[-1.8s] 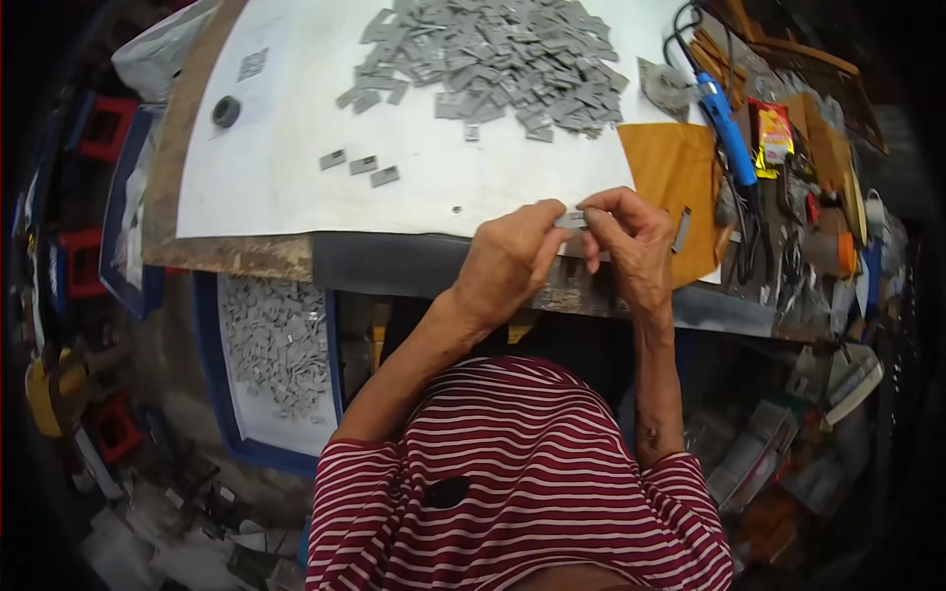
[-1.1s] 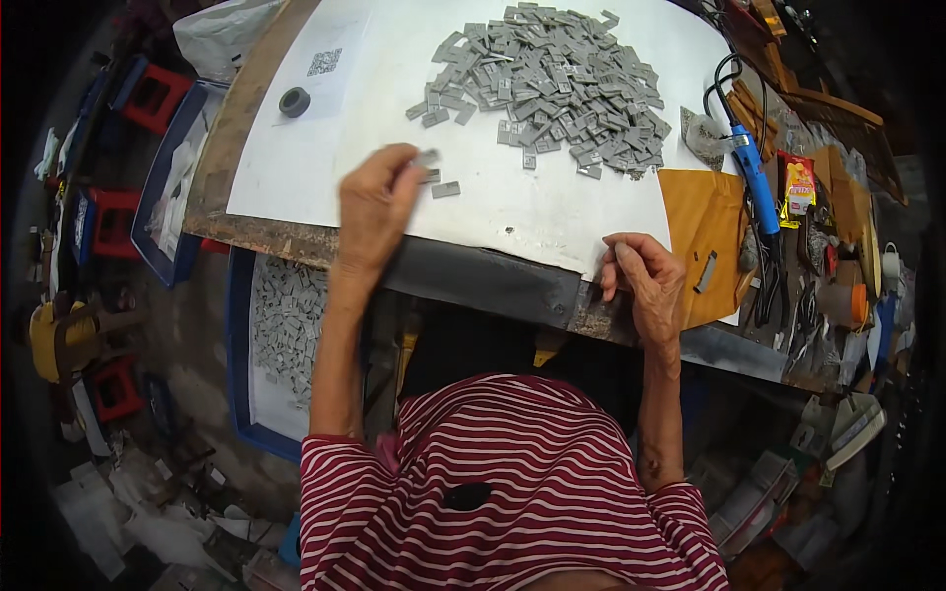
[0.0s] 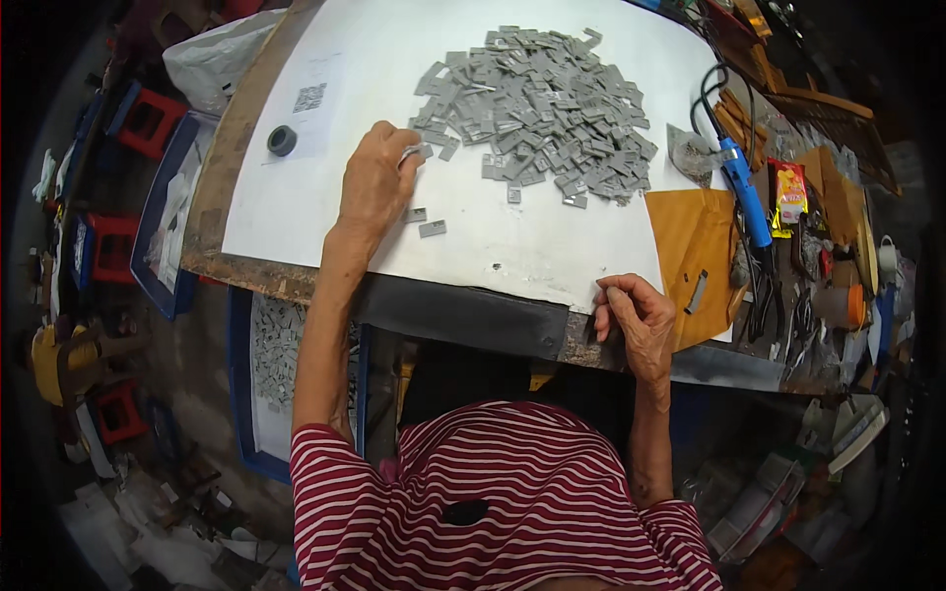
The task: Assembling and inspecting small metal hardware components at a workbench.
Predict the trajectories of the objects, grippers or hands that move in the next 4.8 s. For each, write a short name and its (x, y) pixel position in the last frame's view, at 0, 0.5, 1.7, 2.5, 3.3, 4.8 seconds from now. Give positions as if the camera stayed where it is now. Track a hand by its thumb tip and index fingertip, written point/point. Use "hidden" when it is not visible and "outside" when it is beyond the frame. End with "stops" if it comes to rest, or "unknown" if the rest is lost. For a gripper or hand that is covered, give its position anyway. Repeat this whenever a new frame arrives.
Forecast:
small gray rectangular plate: (418, 152) (403, 156) (608, 268) (620, 281) (628, 286) (627, 286)
tiny dark metal clip: hidden (693, 275) hidden hidden (652, 279) (637, 275)
left hand: (410, 161)/(410, 145) (413, 160)/(413, 150) (612, 263)/(617, 248) (624, 278)/(630, 270) (632, 279)/(636, 276) (632, 274)/(627, 277)
right hand: (612, 290)/(600, 287) (641, 307)/(629, 300) (686, 280)/(691, 279) (686, 278)/(693, 273) (659, 281)/(654, 286) (644, 276)/(639, 280)

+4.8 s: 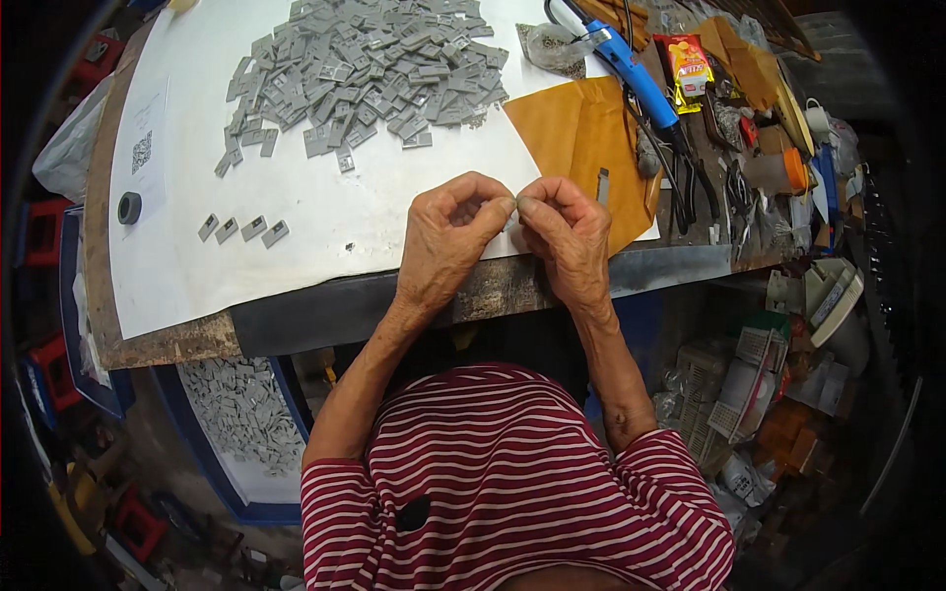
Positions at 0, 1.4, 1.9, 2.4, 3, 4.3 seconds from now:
small gray rectangular plate: (511, 217) (528, 216) (529, 223) (526, 229) (522, 229) (461, 223)
tiny dark metal clip: (516, 202) (529, 221) (528, 227) (527, 233) (523, 232) hidden
left hand: (509, 203)/(507, 207) (511, 214)/(518, 199) (515, 219)/(523, 208) (516, 225)/(529, 215) (514, 224)/(525, 216) (466, 226)/(471, 204)
right hand: (526, 201)/(523, 206) (534, 221)/(539, 211) (533, 227)/(540, 216) (535, 234)/(534, 220) (530, 234)/(530, 229) (496, 225)/(491, 204)

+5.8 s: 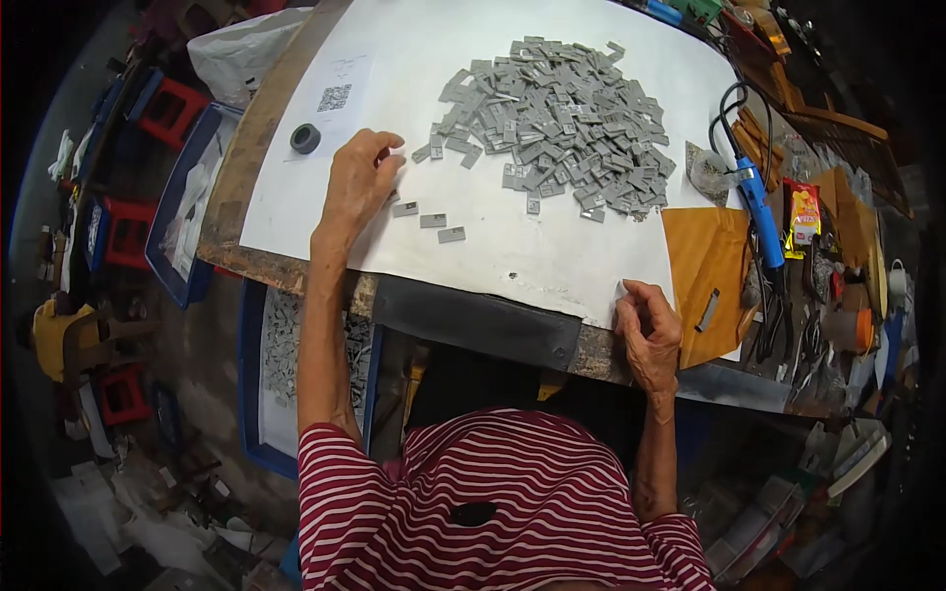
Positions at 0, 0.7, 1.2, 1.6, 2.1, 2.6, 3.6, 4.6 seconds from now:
small gray rectangular plate: (421, 152) (421, 148) (515, 177) (627, 264) (647, 268) (650, 275) (651, 280) (640, 286)
tiny dark metal clip: hidden hidden hidden hidden hidden hidden (726, 280) (655, 285)
left hand: (397, 161)/(397, 147) (398, 150)/(394, 145) (488, 186)/(489, 169) (602, 268)/(608, 249) (627, 275)/(634, 257) (631, 283)/(639, 264) (633, 287)/(642, 270) (635, 281)/(639, 282)
right hand: (624, 308)/(626, 290) (661, 318)/(665, 309) (726, 295)/(728, 292) (720, 293)/(723, 291) (718, 293)/(723, 288) (719, 287)/(725, 284) (729, 283)/(731, 287) (668, 284)/(660, 291)

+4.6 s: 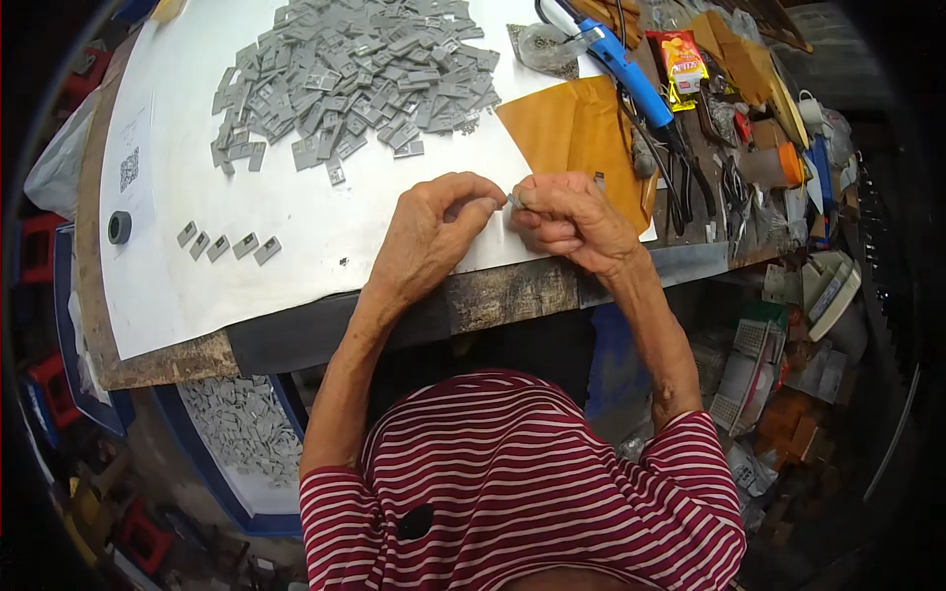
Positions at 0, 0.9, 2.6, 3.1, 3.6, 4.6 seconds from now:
tiny dark metal clip: (514, 199) (494, 207) (520, 189) (509, 215) (517, 206) (505, 213)
left hand: (487, 205)/(495, 203) (485, 197)/(483, 217) (488, 212)/(490, 199) (489, 199)/(491, 180) (485, 203)/(487, 177) (485, 203)/(494, 188)
right hand: (529, 193)/(524, 205) (512, 198)/(505, 218) (536, 184)/(518, 186) (518, 218)/(518, 212) (524, 214)/(523, 211) (514, 217)/(515, 221)

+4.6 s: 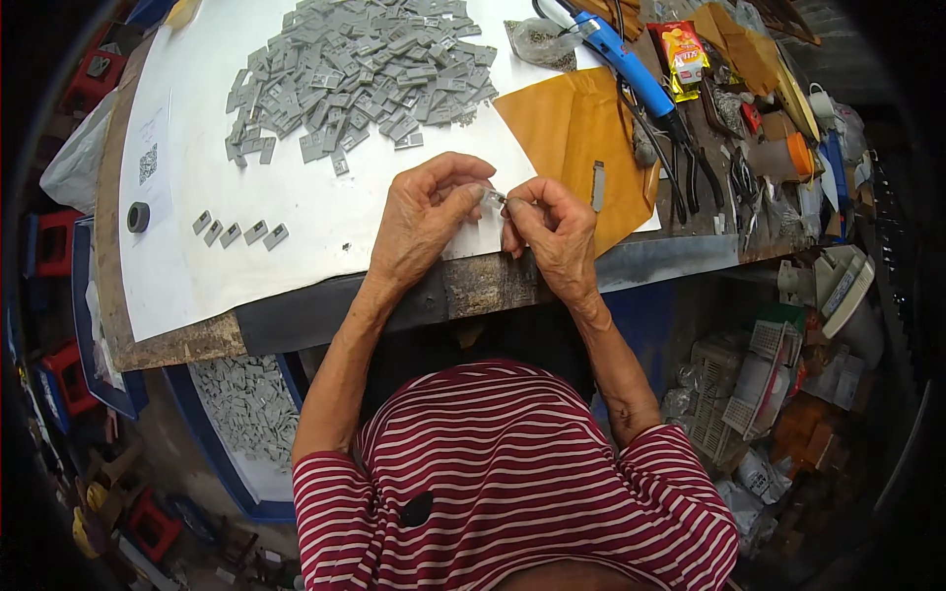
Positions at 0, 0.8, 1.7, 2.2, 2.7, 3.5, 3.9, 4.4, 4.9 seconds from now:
small gray rectangular plate: (492, 198) (489, 206) (489, 209) (503, 208) (506, 208) (480, 201) (300, 198) (189, 200) (195, 192)
left hand: (481, 190)/(490, 176) (480, 194)/(492, 184) (480, 199)/(492, 193) (497, 218)/(502, 198) (499, 222)/(499, 204) (482, 209)/(481, 189) (317, 200)/(310, 187) (201, 193)/(194, 187) (209, 188)/(202, 181)
right hand: (511, 204)/(513, 208) (507, 202)/(511, 214) (506, 202)/(511, 224) (521, 199)/(525, 220) (529, 198)/(523, 222) (534, 214)/(525, 223) stops

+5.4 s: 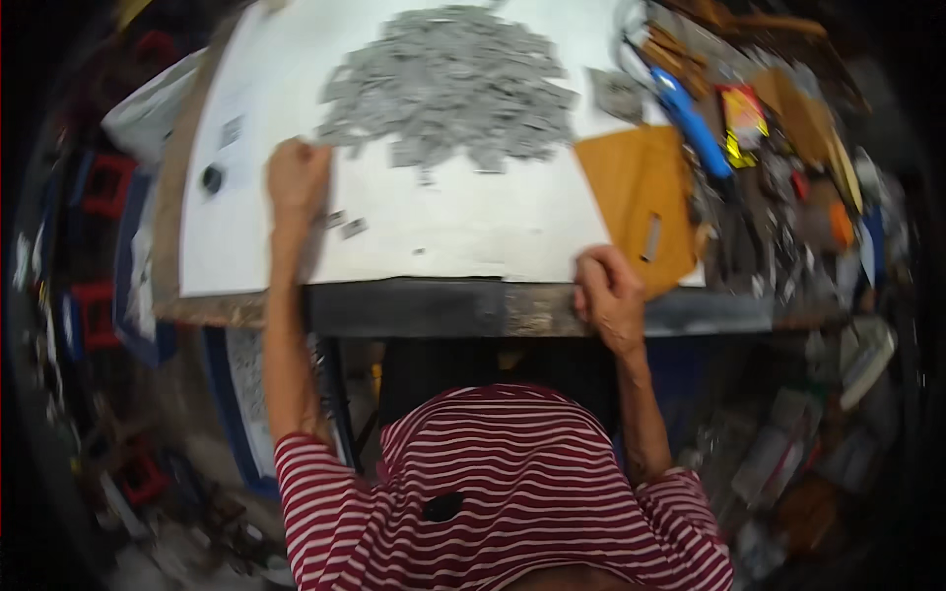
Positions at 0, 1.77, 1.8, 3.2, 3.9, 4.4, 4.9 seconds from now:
tiny dark metal clip: hidden hidden hidden (630, 216) (596, 219) (585, 220) (582, 214)
left hand: (328, 146)/(312, 162) (576, 213)/(566, 208) (577, 214)/(566, 209) (586, 210)/(574, 202) (588, 214)/(584, 221) (581, 202)/(574, 220) (578, 200)/(572, 220)
right hand: (586, 263)/(580, 265) (664, 217)/(669, 213) (664, 217)/(669, 213) (637, 215)/(635, 227) (602, 216)/(601, 232) (596, 213)/(592, 231) (594, 211)/(589, 226)

